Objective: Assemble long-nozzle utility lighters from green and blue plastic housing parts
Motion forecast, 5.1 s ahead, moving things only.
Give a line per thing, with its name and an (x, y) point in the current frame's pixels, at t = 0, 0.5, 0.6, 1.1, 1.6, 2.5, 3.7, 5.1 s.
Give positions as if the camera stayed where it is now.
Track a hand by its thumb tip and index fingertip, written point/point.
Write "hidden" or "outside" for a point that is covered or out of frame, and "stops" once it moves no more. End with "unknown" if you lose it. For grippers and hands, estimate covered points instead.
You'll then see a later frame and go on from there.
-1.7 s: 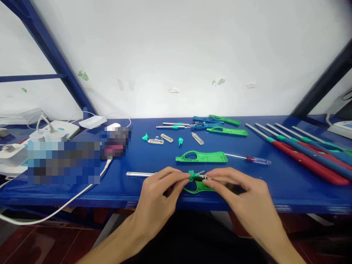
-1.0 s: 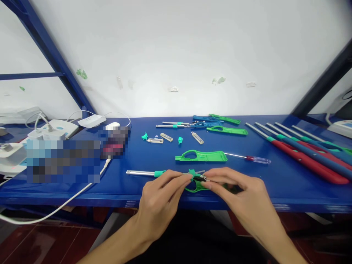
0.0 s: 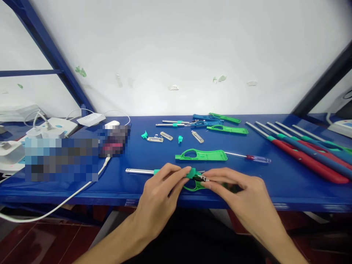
teal plastic trigger: (191, 173) (191, 176) (191, 176) (190, 180) (188, 177) (187, 177) (192, 178) (186, 178)
left hand: (184, 178)/(194, 169) (183, 179)/(193, 177) (183, 180)/(193, 176) (183, 182)/(195, 182) (180, 176)/(191, 177) (179, 176)/(190, 177) (185, 180)/(195, 179) (179, 177)/(190, 175)

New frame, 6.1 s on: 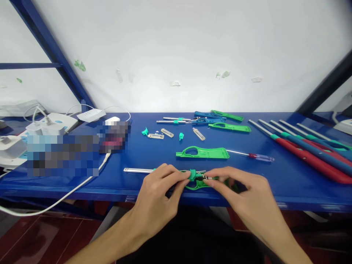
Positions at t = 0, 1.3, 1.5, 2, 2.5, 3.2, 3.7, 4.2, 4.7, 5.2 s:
left hand: (185, 179)/(193, 176) (187, 179)/(195, 172) (185, 180)/(194, 167) (182, 176)/(198, 170) (183, 172)/(191, 167) (183, 173)/(189, 174) (184, 175)/(193, 175) (183, 177)/(194, 174) stops

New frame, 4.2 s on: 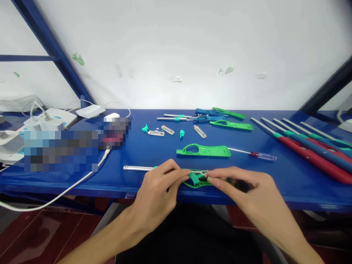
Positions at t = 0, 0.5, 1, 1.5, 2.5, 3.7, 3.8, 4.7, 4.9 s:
right hand: (210, 177)/(206, 176) (210, 177)/(207, 177) (207, 179)/(207, 177) (208, 178)/(204, 173) (210, 177)/(205, 173) (205, 182)/(208, 178) (206, 181)/(209, 178) (208, 181)/(217, 183) (210, 180)/(213, 181)

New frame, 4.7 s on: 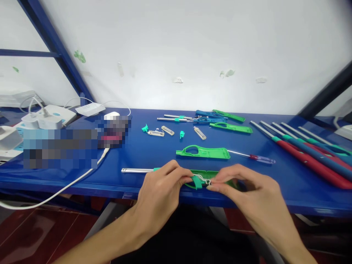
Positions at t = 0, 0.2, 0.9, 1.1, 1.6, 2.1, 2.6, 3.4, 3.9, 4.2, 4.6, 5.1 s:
teal plastic trigger: (197, 182) (196, 178) (196, 173) (196, 173) (196, 173) (197, 171) (198, 172) stops
left hand: (185, 173)/(192, 176) (184, 171)/(193, 172) (185, 169)/(193, 168) (188, 169)/(192, 171) (186, 168)/(193, 167) (182, 165)/(189, 163) (184, 167)/(189, 168) (186, 166)/(190, 169) (186, 165)/(190, 168) (188, 164)/(190, 169) (189, 164)/(192, 170) (181, 169)/(192, 173)
right hand: (208, 182)/(217, 185) (210, 181)/(212, 183) (212, 175)/(208, 175) (212, 176)/(208, 175) (200, 181)/(193, 168) (199, 175)/(191, 166) (199, 176)/(195, 171) (200, 176)/(193, 169) (200, 175)/(194, 168) (201, 175)/(195, 170) (200, 176)/(196, 171) (202, 175)/(195, 173)

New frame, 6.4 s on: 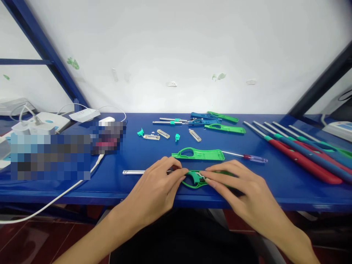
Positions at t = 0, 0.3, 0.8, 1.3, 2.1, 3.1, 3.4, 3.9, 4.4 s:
left hand: (182, 176)/(191, 173) (179, 181)/(200, 174) (193, 191)/(203, 181) (195, 194)/(205, 174) (174, 176)/(180, 176) (181, 178)/(185, 178) (180, 178)/(186, 175) (180, 178)/(188, 178) (180, 177)/(189, 180)
right hand: (211, 183)/(199, 176) (213, 177)/(205, 169) (209, 176)/(203, 175) (207, 180)/(201, 169) (205, 189)/(192, 174) (204, 191)/(191, 176) (204, 190)/(192, 177) (204, 189)/(201, 178) (205, 189)/(197, 181)

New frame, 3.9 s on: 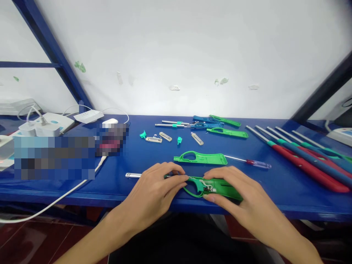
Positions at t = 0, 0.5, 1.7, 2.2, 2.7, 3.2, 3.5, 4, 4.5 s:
green lighter body with metal nozzle: (199, 188) (199, 188) (197, 178) stops
green housing cover half: (201, 158) (201, 158) (200, 159) (206, 154) (202, 168) (199, 167) (199, 174) stops
teal plastic trigger: (199, 186) (198, 186) (194, 177) (193, 175) (193, 176) (192, 177) hidden hidden hidden
left hand: (183, 181)/(190, 182) (183, 181)/(191, 184) (181, 182)/(185, 176) (167, 167)/(178, 151) (166, 171)/(181, 162) (167, 166)/(176, 157) (171, 173)/(180, 168) (173, 174)/(181, 169) (174, 175)/(176, 174)
right hand: (206, 194)/(203, 182) (207, 193)/(199, 185) (206, 165)/(198, 158) (217, 156)/(206, 151) (214, 166)/(202, 163) (210, 174)/(204, 157) (209, 181)/(202, 167) (208, 180)/(202, 170) (211, 183)/(202, 169)

